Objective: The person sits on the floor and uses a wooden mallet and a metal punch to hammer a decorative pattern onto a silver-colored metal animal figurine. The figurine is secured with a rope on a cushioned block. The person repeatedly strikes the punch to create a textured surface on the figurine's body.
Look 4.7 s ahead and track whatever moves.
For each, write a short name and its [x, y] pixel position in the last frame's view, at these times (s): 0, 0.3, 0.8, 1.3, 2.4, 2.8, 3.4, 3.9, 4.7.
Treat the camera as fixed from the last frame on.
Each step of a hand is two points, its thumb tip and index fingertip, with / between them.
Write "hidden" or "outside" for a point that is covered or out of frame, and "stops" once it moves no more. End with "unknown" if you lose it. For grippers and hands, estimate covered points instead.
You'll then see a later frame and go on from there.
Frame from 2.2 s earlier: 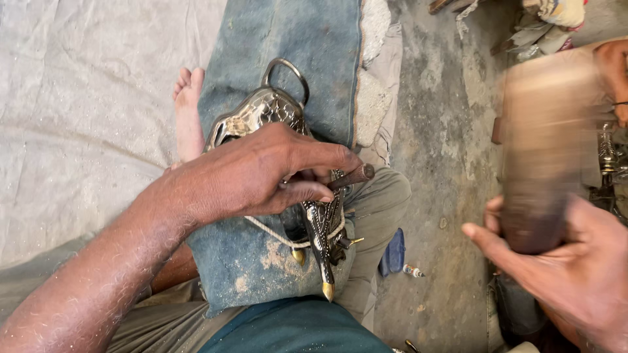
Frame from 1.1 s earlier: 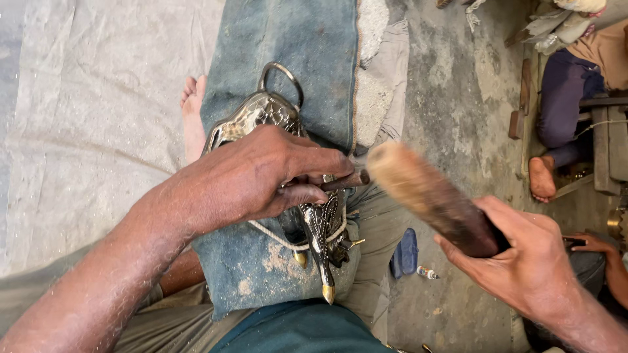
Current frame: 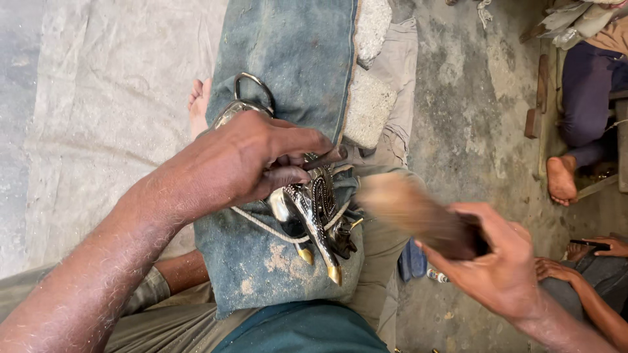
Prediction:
wooden mallet stick: [427, 218] [540, 170] [501, 150] [403, 190] [462, 147] [519, 118] [368, 247] [362, 239] [350, 222]
metal punch: [321, 161] [322, 160] [319, 165] [318, 164] [302, 155] [304, 154] [142, 116] [130, 92] hidden
silver metal bull figurine: [280, 172] [278, 171] [275, 173] [277, 172] [253, 172] [253, 172] [235, 172] [218, 158] [257, 161]
left hand: [313, 182]/[332, 155] [305, 181]/[325, 151] [306, 181]/[334, 154] [303, 182]/[330, 153] [296, 182]/[292, 154] [293, 184]/[299, 151] [166, 125]/[138, 115] [173, 66]/[134, 87] [238, 29]/[248, 28]
right hand: [431, 248]/[452, 215] [461, 214]/[478, 193] [426, 229]/[440, 217] [411, 235]/[424, 211] [427, 209]/[432, 166] [460, 160]/[502, 98] [370, 270]/[380, 242] [279, 225]/[291, 189] [291, 259]/[310, 255]

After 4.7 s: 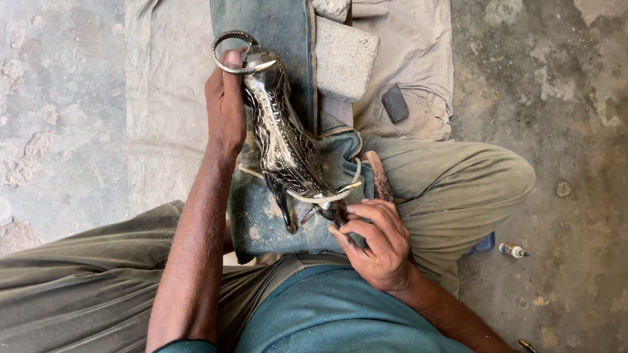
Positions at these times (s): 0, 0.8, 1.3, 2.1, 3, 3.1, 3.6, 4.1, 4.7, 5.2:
metal punch: hidden [193, 84] [185, 97] [165, 121] [281, 50] [266, 33] [279, 14] outside [123, 174] [127, 223]
silver metal bull figurine: [281, 137] [274, 141] [269, 140] [266, 154] [326, 144] [313, 127] [315, 116] [291, 102] [247, 229] [280, 234]
blue denim cloth: [294, 113] [294, 113] [294, 113] [294, 113] [294, 113] [294, 113] [294, 113] [294, 113] [294, 113] [307, 104]
left hand: [234, 18]/[259, 20] [205, 51]/[229, 58] [206, 84]/[213, 68] [197, 89]/[208, 70] [309, 45]/[298, 79] [291, 22]/[285, 55] outside/[318, 10] outside/[243, 6] [147, 170]/[176, 208] [166, 224]/[198, 248]
right hand: [331, 231]/[345, 224] [327, 230]/[345, 208] [326, 235]/[339, 215] [310, 249]/[328, 228] [292, 263]/[292, 255] [313, 225]/[323, 209] [314, 189]/[321, 158] [307, 203]/[315, 176] [293, 47]/[331, 22] outside

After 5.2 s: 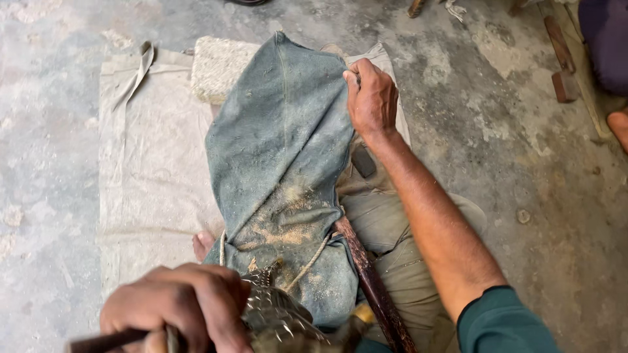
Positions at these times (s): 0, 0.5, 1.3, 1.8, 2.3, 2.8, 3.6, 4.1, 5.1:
metal punch: [113, 341] [230, 123] [244, 121] [244, 121] [244, 121] [244, 121] hidden hidden [222, 233]
silver metal bull figurine: [275, 319] [285, 201] [265, 165] [265, 165] [271, 164] [281, 157] [298, 160] [302, 162] [282, 204]
thin rope loop: [306, 267] [306, 267] [259, 265] [271, 280] [268, 181] [282, 171] [295, 169] [299, 173] [275, 206]
blue denim cloth: [285, 176] [267, 179] stops
left hand: [153, 330]/[187, 346] [259, 102]/[266, 131] [247, 231]/[224, 192] [254, 274]/[223, 211] [265, 182]/[235, 141] [274, 194]/[257, 178] [287, 197]/[257, 184] [285, 200]/[259, 184] [218, 247]/[222, 231]
right hand: [327, 43]/[340, 47] [300, 28]/outside [292, 253]/[293, 230] [301, 285]/[299, 277] [289, 211]/[299, 212] [294, 227]/[309, 242] [308, 224]/[310, 234] [315, 228]/[316, 235] [308, 270]/[310, 280]

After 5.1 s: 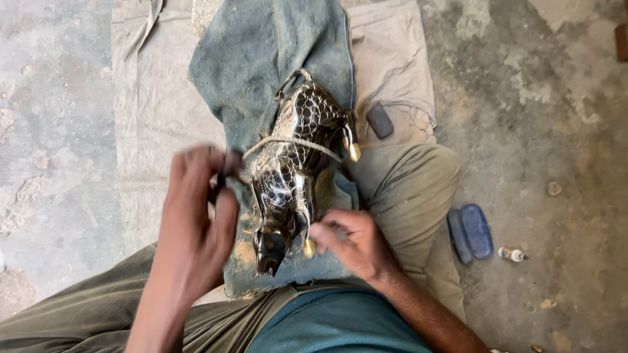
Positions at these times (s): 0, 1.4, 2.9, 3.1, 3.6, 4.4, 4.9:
wooden mallet stick: hidden [443, 168] [368, 190] [449, 155] [440, 167] [398, 158] [351, 188]
metal punch: [222, 176] [333, 192] [323, 189] [319, 192] stops
left hand: [226, 199]/[230, 183] [301, 223]/[326, 190] [284, 223]/[302, 184] [283, 227]/[295, 190] [275, 231]/[287, 185] [272, 231]/[284, 189] [272, 229]/[282, 188]
right hand: [317, 229]/[319, 240] [399, 234]/[412, 212] [404, 219]/[396, 187] [395, 207]/[408, 179] [390, 216]/[401, 188] [382, 216]/[385, 190] [386, 227]/[373, 196]

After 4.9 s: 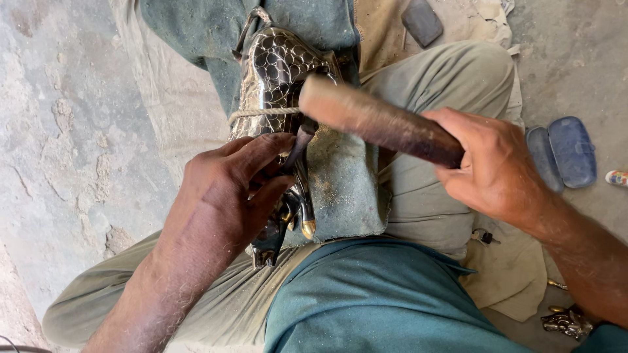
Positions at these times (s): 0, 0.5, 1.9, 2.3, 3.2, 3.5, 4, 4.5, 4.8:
wooden mallet stick: [383, 124] [438, 70] [463, 73] [384, 142] [384, 142] [384, 142] [403, 186] [519, 119] [444, 150]
metal punch: [296, 150] [295, 150] [297, 153] [297, 263] [384, 175] [388, 172] [326, 165] [257, 158] [311, 167]
left hand: [291, 183]/[296, 138] [293, 181]/[297, 137] [288, 189]/[294, 145] [340, 277]/[308, 244] [390, 188]/[382, 161] [393, 186]/[385, 160] outside/[488, 330] [268, 189]/[259, 170] [307, 198]/[318, 151]
right hand: [437, 162]/[418, 127] [428, 148]/[428, 108] [423, 147]/[420, 131] [413, 238]/[421, 203] [392, 254]/[405, 202] [418, 231]/[414, 200] [407, 208]/[401, 162] [442, 200]/[437, 141] [418, 229]/[428, 192]

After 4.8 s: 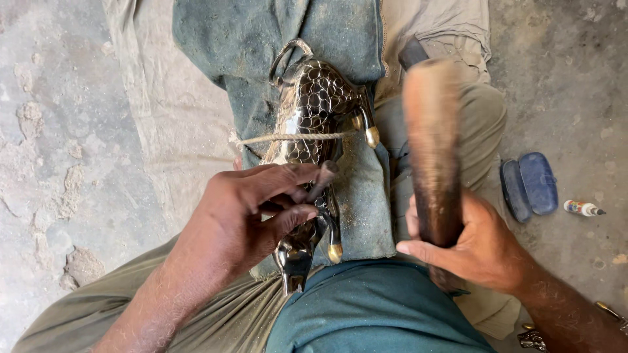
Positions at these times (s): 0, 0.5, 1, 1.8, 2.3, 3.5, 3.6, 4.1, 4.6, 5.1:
wooden mallet stick: [436, 176] [496, 179] [417, 210] [422, 220] [431, 211] [461, 186] [459, 186] [465, 183] [491, 161] [518, 166]
metal punch: [317, 188] [336, 196] [337, 204] [342, 209] [345, 207] [342, 209] [345, 205] [341, 205] [334, 204] [344, 208]
left hand: [311, 220]/[324, 174] [327, 226]/[355, 179] [324, 230]/[356, 182] [326, 238]/[353, 196] [330, 233]/[359, 191] [329, 233]/[361, 194] [326, 234]/[350, 195] [323, 235]/[354, 188] [314, 233]/[336, 190] [327, 237]/[350, 202]
right hand: [409, 251]/[418, 216] [426, 237]/[439, 230] [425, 255]/[430, 230] [429, 258]/[434, 226] [435, 253]/[435, 219] [454, 245]/[463, 229] [443, 246]/[452, 230] [465, 239]/[476, 217] [455, 221]/[489, 229] [457, 237]/[478, 201]

